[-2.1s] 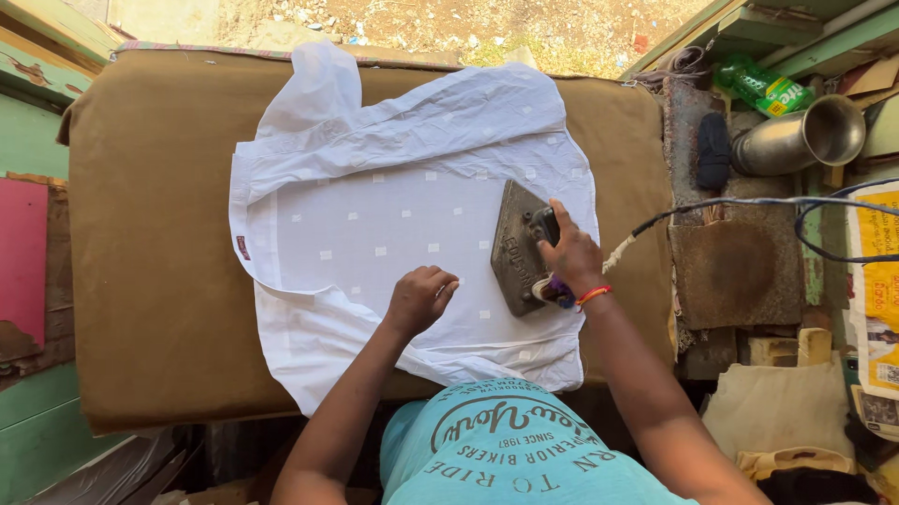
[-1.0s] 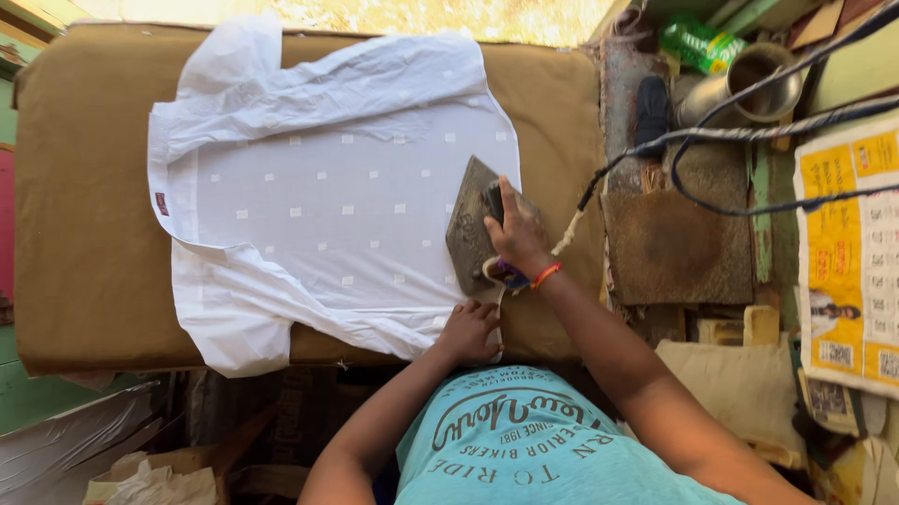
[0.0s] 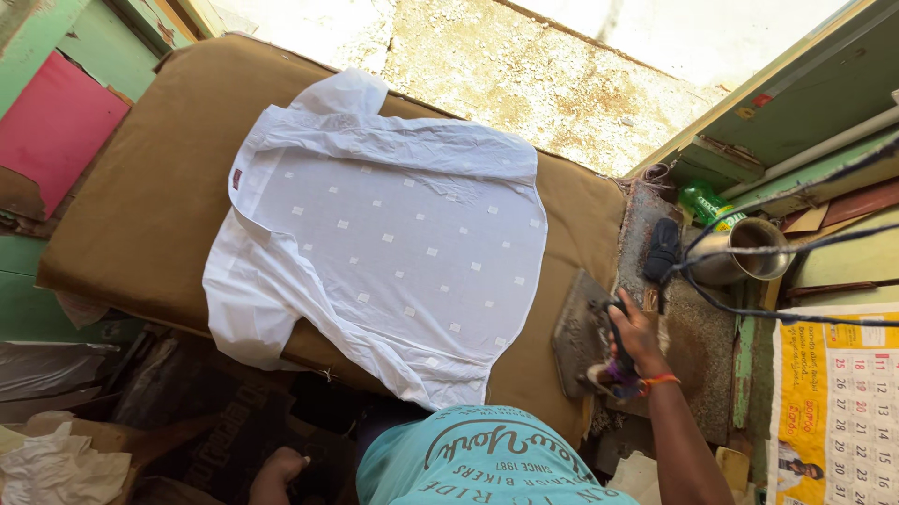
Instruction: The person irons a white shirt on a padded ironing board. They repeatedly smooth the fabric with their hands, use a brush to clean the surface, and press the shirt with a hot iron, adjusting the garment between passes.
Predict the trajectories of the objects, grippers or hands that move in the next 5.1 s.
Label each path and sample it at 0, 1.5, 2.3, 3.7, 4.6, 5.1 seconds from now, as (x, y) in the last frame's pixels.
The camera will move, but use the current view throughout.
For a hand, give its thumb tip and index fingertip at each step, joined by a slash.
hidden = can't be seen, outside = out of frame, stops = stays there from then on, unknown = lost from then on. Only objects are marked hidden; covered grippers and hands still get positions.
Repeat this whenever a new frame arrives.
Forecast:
white shirt: (379, 238) (371, 187) (382, 181) (378, 202) (399, 200) (389, 197)
heavy metal electric iron: (593, 337) (638, 349) stops
left hand: (312, 448)/(303, 459) (252, 171)/(243, 181) (256, 150)/(248, 153) (296, 278)/(292, 289) (246, 250)/(237, 247) (230, 224)/(216, 246)
right hand: (611, 310)/(619, 291) (532, 311)/(526, 303) (534, 207)/(533, 219) (478, 337)/(483, 337) (302, 284)/(314, 252) (301, 278)/(313, 246)

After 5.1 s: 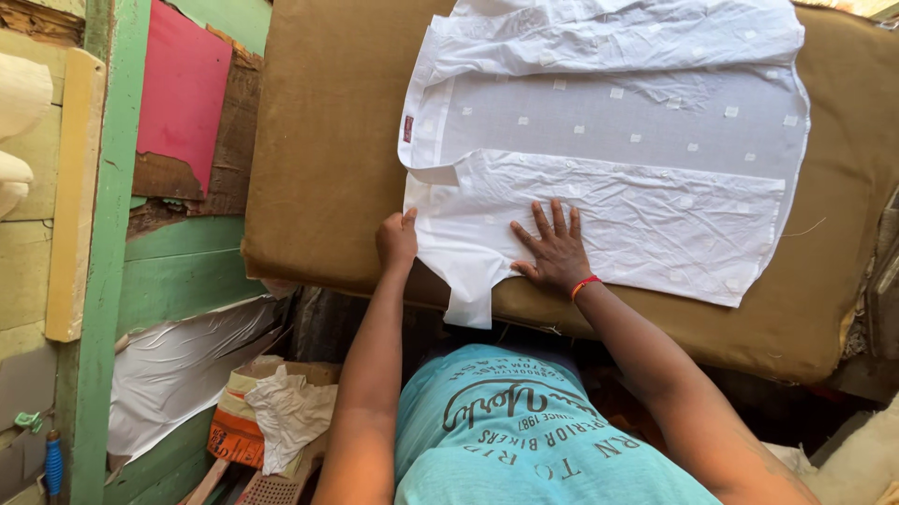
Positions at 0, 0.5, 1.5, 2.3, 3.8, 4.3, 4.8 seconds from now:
white shirt: (597, 147) (600, 138) (599, 123) (602, 132) (653, 138) stops
left hand: (415, 210)/(405, 235) (475, 226)/(487, 215) (521, 191)/(515, 154) (550, 245)/(544, 196) (570, 279)/(529, 260) (570, 278)/(531, 259) (560, 271)/(523, 257)
right hand: (511, 266)/(513, 224) (544, 224)/(552, 190) (702, 205)/(720, 177) (691, 256)/(735, 232) outside outside outside

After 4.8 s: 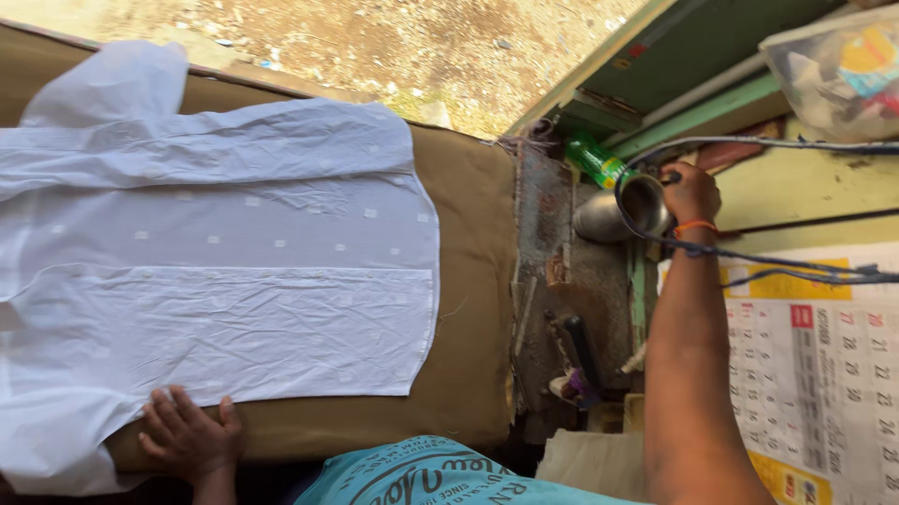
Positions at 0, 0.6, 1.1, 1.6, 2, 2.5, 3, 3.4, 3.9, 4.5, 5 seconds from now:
white shirt: (204, 260) (204, 260) (90, 327) (43, 312) (30, 300) (64, 305) (132, 292) (89, 301) (113, 300) (128, 295) (151, 287)
dark rolled cloth pad (brush): (671, 178) (635, 203) (37, 479) outside outside (56, 366) (300, 326) (62, 405) (337, 373) (183, 325) (399, 323)
left hand: (226, 396)/(174, 391) (247, 378)/(195, 367) (110, 380)/(108, 376) outside outside (14, 379)/(19, 326) (91, 334)/(89, 331) (115, 393)/(130, 347) (115, 393)/(132, 345) (121, 359)/(133, 303) (141, 346)/(145, 304)
right hand: (670, 181)/(667, 167) (654, 173)/(650, 162) (171, 391)/(146, 367) (122, 403)/(61, 391) (102, 396)/(67, 374) (176, 356)/(158, 321) (352, 323)/(352, 287) (179, 385)/(150, 395) (381, 369)/(365, 371) (243, 332)/(222, 319) (425, 326)/(426, 303)

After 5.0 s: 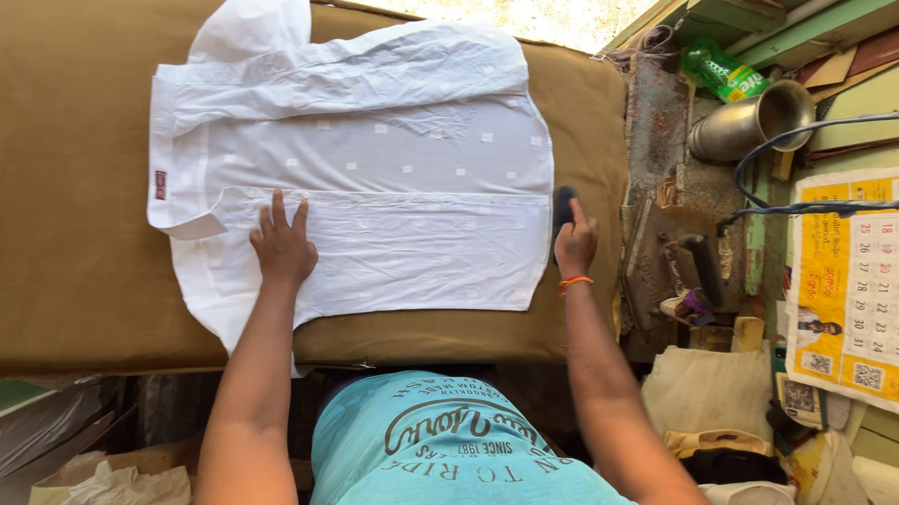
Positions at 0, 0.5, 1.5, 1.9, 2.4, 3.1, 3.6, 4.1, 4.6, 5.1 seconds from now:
white shirt: (351, 175) (353, 180) (366, 191) (358, 189) (360, 186) (346, 192) (346, 204) (350, 171) (297, 178) (313, 166)
heavy metal electric iron: (674, 271) (674, 271) (674, 271) (674, 271) (674, 271) (674, 271) (674, 271) (663, 262) (443, 284) (304, 313)
dark rolled cloth pad (brush): (563, 215) (612, 165) (655, 139) stops
left hand: (310, 244)/(308, 204) (397, 269)/(373, 236) (309, 316)/(314, 319) (314, 313)/(320, 324) (325, 301)/(329, 263) (335, 271)/(347, 221) (343, 267)/(342, 214) (407, 321)/(413, 318) (286, 301)/(291, 310) (272, 308)/(277, 310)
right hand: (569, 223)/(571, 199) (595, 175)/(594, 167) (518, 302)/(522, 305) (520, 298)/(526, 295) (410, 271)/(423, 238) (428, 265)/(442, 229) (502, 243)/(521, 203) (660, 219)/(673, 215) (456, 256)/(467, 240) (335, 272)/(323, 234)

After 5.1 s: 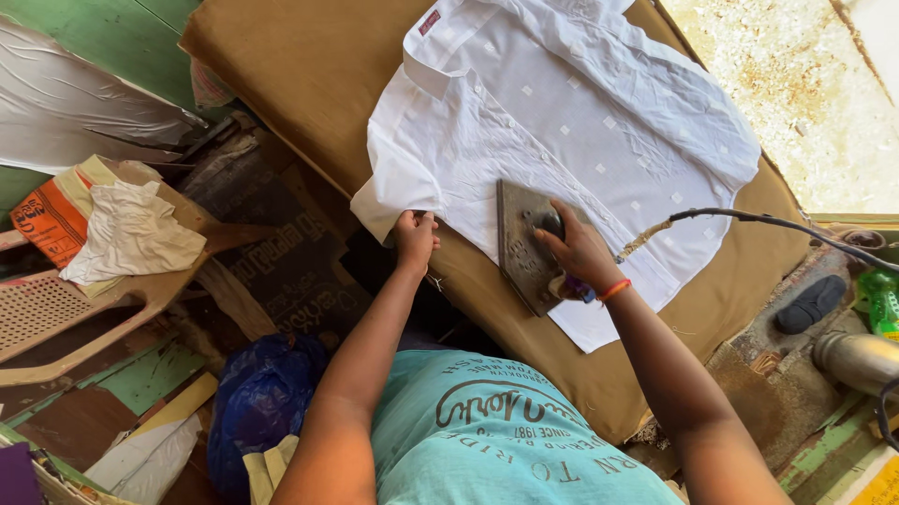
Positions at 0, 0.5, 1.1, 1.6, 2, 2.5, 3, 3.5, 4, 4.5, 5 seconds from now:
white shirt: (562, 147) (550, 140) (577, 176) (564, 206) (559, 198) (557, 206) (563, 200) (563, 203) (562, 201) (555, 184) (560, 202)
heavy metal electric iron: (537, 245) (486, 197) (504, 214) (501, 235) (495, 226) (473, 225) (478, 214) (475, 199) (471, 196) (458, 199) (476, 198)
left hand: (431, 215)/(430, 220) (367, 211)/(350, 203) (328, 272)/(338, 309) (391, 180)/(378, 187) (377, 171)/(365, 178) (365, 146)/(353, 146) (409, 130)/(406, 108) (410, 118)/(402, 113) (375, 196)/(360, 204) (349, 168)/(349, 162) (481, 107)/(510, 97)
right hand: (538, 235)/(552, 201) (492, 176)/(500, 154) (518, 202)/(528, 184) (500, 236)/(538, 211) (493, 238)/(521, 207) (445, 250)/(462, 219) (447, 239)/(467, 225) (454, 204)/(483, 180) (464, 204)/(491, 174) (440, 215)/(457, 181) (437, 215)/(470, 207)

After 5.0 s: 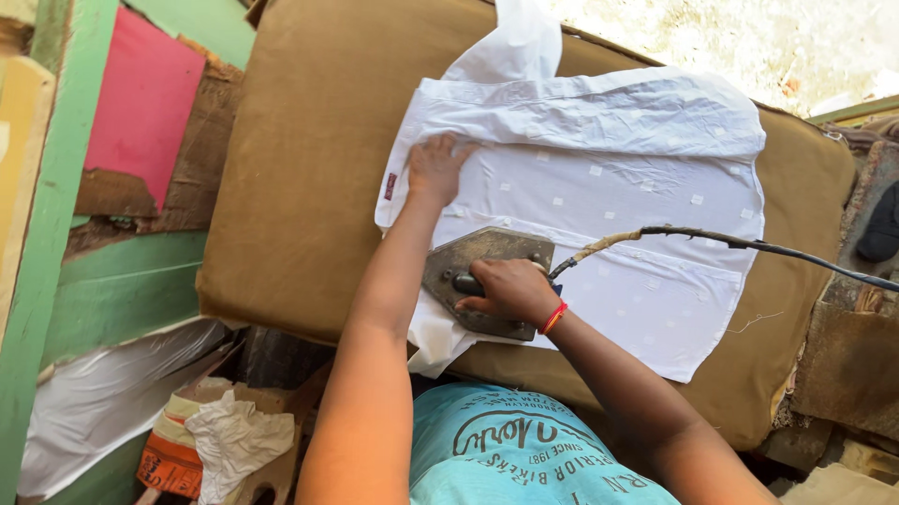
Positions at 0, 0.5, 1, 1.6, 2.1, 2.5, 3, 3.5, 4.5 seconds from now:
white shirt: (569, 210) (576, 213) (565, 210) (568, 210) (571, 214) (576, 206) (575, 190) (563, 187) (529, 192)
heavy metal electric iron: (485, 281) (484, 286) (483, 273) (468, 254) (463, 251) (457, 243) (452, 243) (449, 241) (437, 241)
left hand: (452, 173)/(473, 149) (420, 204)/(419, 186) (419, 198)/(414, 188) (425, 208)/(429, 208) (413, 202)/(419, 206) (409, 226)/(408, 215) (405, 209)/(410, 202) (412, 290)/(405, 304) (381, 275)/(392, 288)
right hand: (459, 309)/(485, 282) (458, 308)/(482, 294) (464, 298)/(488, 279) (457, 295)/(477, 266) (452, 285)/(475, 258) (446, 282)/(467, 252) (435, 282)/(461, 254) (424, 259)/(455, 235) (424, 255)/(453, 230)

